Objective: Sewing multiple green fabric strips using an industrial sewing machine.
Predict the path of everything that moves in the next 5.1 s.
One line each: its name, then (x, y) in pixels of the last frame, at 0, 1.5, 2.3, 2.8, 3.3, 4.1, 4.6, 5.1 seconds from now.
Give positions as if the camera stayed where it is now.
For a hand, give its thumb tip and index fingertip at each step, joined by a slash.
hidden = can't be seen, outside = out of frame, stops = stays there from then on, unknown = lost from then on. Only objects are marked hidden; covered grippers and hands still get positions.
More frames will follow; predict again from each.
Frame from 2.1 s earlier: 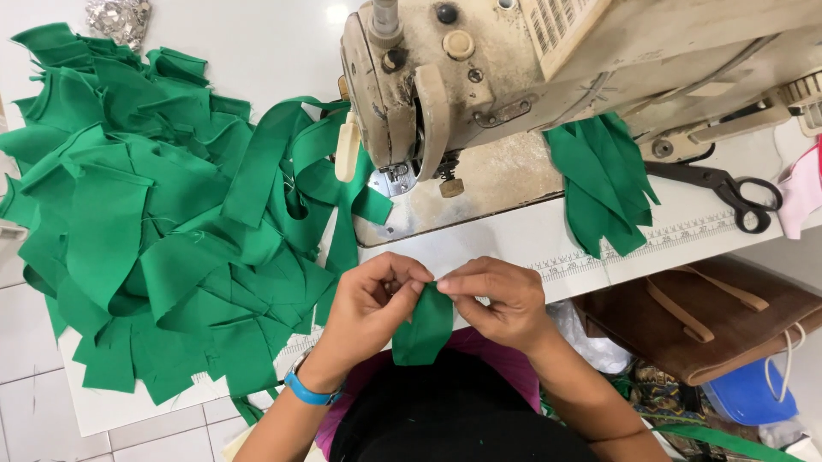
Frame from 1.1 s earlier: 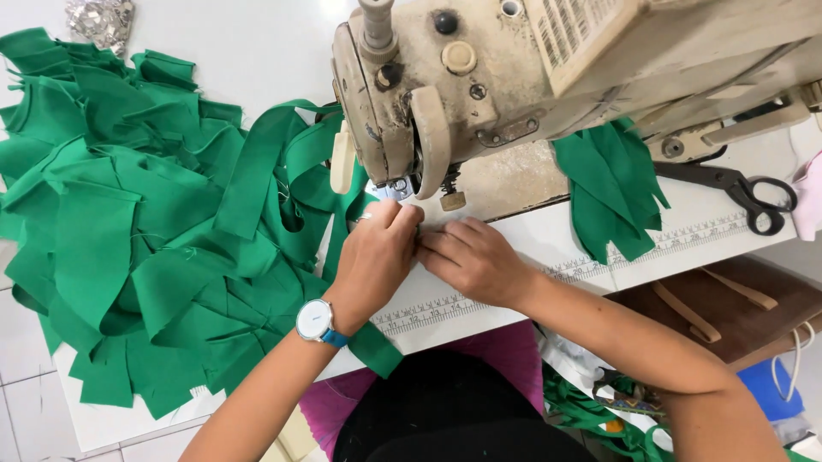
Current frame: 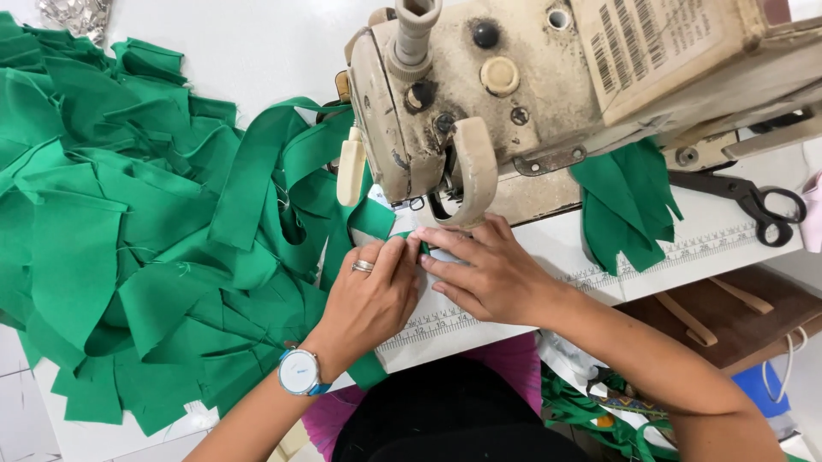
green fabric strip: (401, 263) (351, 316) (351, 314) (349, 302) (350, 288) hidden hidden hidden
green fabric strip: hidden hidden hidden hidden hidden (504, 263) (457, 314) (454, 348)
left hand: (419, 274)/(415, 239) (392, 238)/(396, 195) (381, 245)/(392, 208) (376, 234)/(386, 199) (363, 215)/(366, 195) (499, 359)/(464, 233) (393, 312)/(389, 308) (453, 362)/(453, 355)
right hand: (435, 283)/(422, 265) (402, 235)/(394, 213) (408, 234)/(400, 213) (407, 234)/(394, 207) (493, 192)/(515, 199) (551, 292)/(519, 286) (521, 324)/(508, 292) (475, 335)/(447, 319)

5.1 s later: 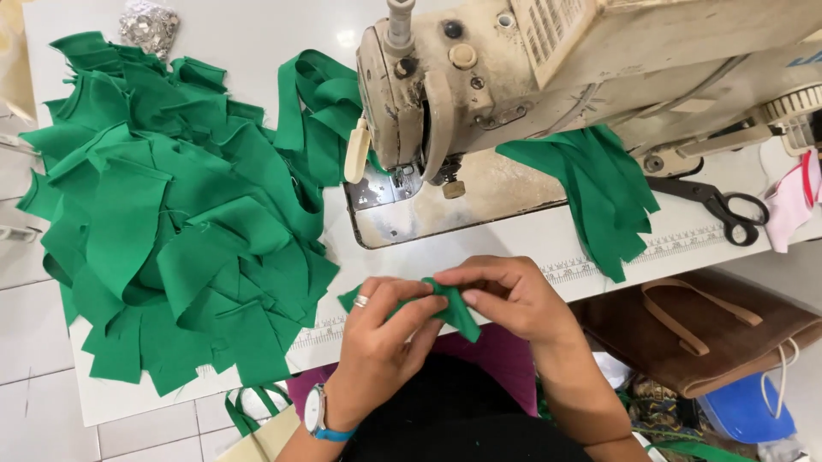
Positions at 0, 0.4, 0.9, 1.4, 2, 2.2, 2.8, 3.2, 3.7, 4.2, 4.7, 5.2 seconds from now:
green fabric strip: (443, 300) (426, 315) (418, 322) (410, 314) (405, 314) (408, 316) (413, 331) (382, 309) (358, 338) (378, 251) (365, 237) (335, 281)
left hand: (441, 309)/(441, 301) (421, 306)/(414, 283) (406, 295)/(413, 287) (409, 301)/(407, 288) (402, 294)/(410, 284) (399, 296)/(408, 290) (415, 314)/(422, 309) (383, 274)/(390, 254) (404, 243)/(412, 241) (408, 258)/(410, 237) (403, 233)/(405, 202) (400, 225)/(401, 199)
right hand: (462, 294)/(438, 280) (446, 290)/(442, 284) (436, 293)/(432, 252) (426, 292)/(423, 283) (423, 289)/(419, 280) (427, 298)/(422, 288) (444, 313)/(439, 314) (407, 287)/(397, 288) (409, 263)/(413, 266) (421, 266)/(422, 265) (420, 250)/(410, 228) (416, 235)/(402, 209)

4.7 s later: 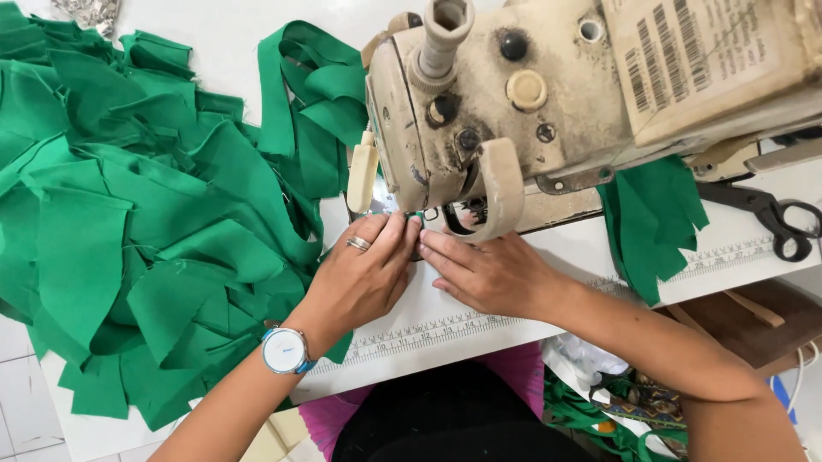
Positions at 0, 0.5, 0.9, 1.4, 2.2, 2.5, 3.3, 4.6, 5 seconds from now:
green fabric strip: (372, 276) (339, 328) (339, 320) (330, 321) (328, 306) (330, 306) (333, 246) stops
green fabric strip: hidden hidden hidden hidden hidden hidden (504, 325) (280, 395) (398, 335)
stack of green fabric strips: (651, 221) (651, 221) (651, 221) (651, 221) (651, 221) (651, 221) (651, 221) (622, 210) (632, 200)
left hand: (415, 259)/(418, 223) (410, 245)/(411, 213) (402, 237)/(405, 201) (396, 244)/(407, 213) (380, 219)/(391, 190) (379, 212)/(392, 183) (478, 338)/(467, 280) (224, 395)/(198, 399) (384, 328)/(380, 316)
right hand: (434, 278)/(422, 250) (430, 260)/(413, 228) (431, 250)/(413, 219) (425, 249)/(405, 213) (422, 241)/(407, 207) (535, 176)/(540, 181) (487, 300)/(491, 287) (623, 113)/(623, 131) (571, 223)/(584, 159)

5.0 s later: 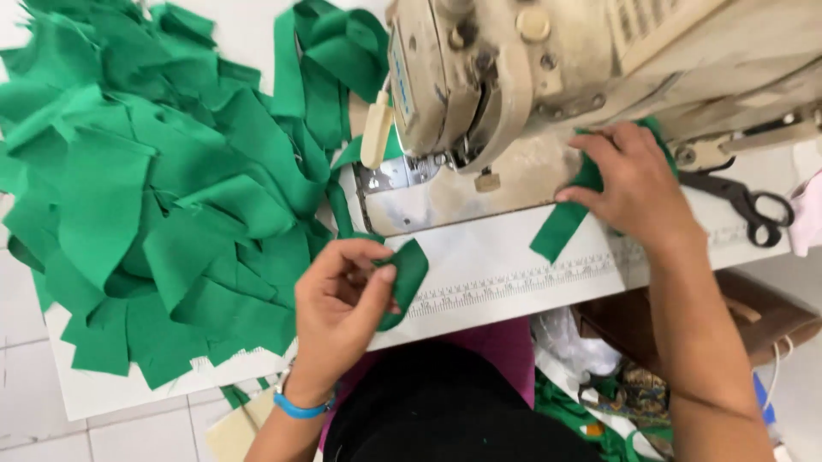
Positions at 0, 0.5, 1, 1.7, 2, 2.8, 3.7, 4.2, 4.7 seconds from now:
green fabric strip: (403, 276) (447, 301) (431, 304) (426, 306) (428, 322) (404, 239) (415, 231) stops
left hand: (390, 268)/(387, 257) (429, 285)/(443, 273) (417, 293)/(425, 286) (407, 287)/(419, 283) (409, 304)/(419, 299) (406, 228)/(416, 203) (411, 229)/(414, 221) stops
right hand: (561, 199)/(573, 138) (466, 275)/(462, 266) (449, 291)/(451, 280) (443, 281)/(436, 279) (449, 295)/(437, 304) (415, 252)/(410, 259) (441, 226)/(435, 221) (425, 219)/(426, 220) (423, 218)/(430, 218)

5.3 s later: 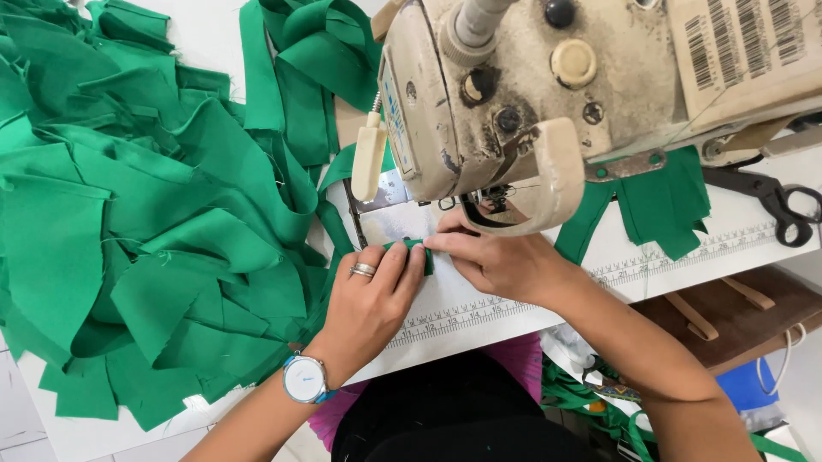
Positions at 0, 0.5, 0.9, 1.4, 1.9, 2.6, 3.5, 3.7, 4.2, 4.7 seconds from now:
green fabric strip: (416, 257) (413, 251) (413, 214) (390, 199) (337, 325) (340, 306) (408, 216) (427, 226) (406, 240) (440, 247)
left hand: (417, 261)/(421, 250) (413, 258)/(416, 246) (405, 218)/(410, 194) (405, 216)/(406, 186) (407, 210)/(412, 193) (407, 206)/(428, 205) (431, 241)/(438, 233) (422, 231)/(426, 219) (423, 241)/(422, 232) (429, 253)/(433, 217)
right hand: (450, 242)/(432, 248) (458, 254)/(439, 248) (447, 205)/(424, 178) (447, 213)/(437, 191) (444, 216)/(447, 199) (462, 216)/(479, 227) (456, 211)/(468, 220) (442, 205)/(457, 212) (445, 227)/(438, 214) (474, 243)/(467, 234)

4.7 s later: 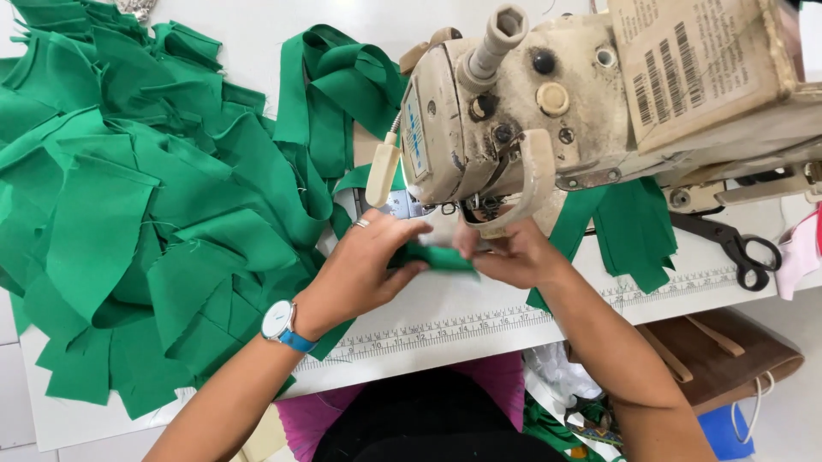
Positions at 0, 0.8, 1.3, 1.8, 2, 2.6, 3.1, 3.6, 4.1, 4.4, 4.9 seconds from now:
green fabric strip: (434, 259) (435, 371) (438, 374) (432, 356) (439, 357) (433, 352) (430, 357) (408, 343) (345, 377) (398, 266) (329, 339)
left hand: (423, 265)/(430, 231) (381, 380)/(325, 383) (438, 363)/(426, 349) (419, 319)/(428, 304) (419, 325)/(435, 318) (415, 308)/(430, 298) (419, 324)/(427, 315) (392, 294)/(403, 267) (411, 250)/(413, 255) (412, 280)/(415, 258) (407, 241)/(411, 208)
right hand: (464, 258)/(459, 250) (506, 372)/(527, 368) (454, 340)/(447, 330) (449, 319)/(441, 301) (456, 316)/(447, 308) (447, 301)/(438, 288) (450, 325)/(444, 327) (437, 310)/(420, 313) (418, 294)/(420, 296) (427, 297)/(427, 293) (426, 254)/(410, 226)

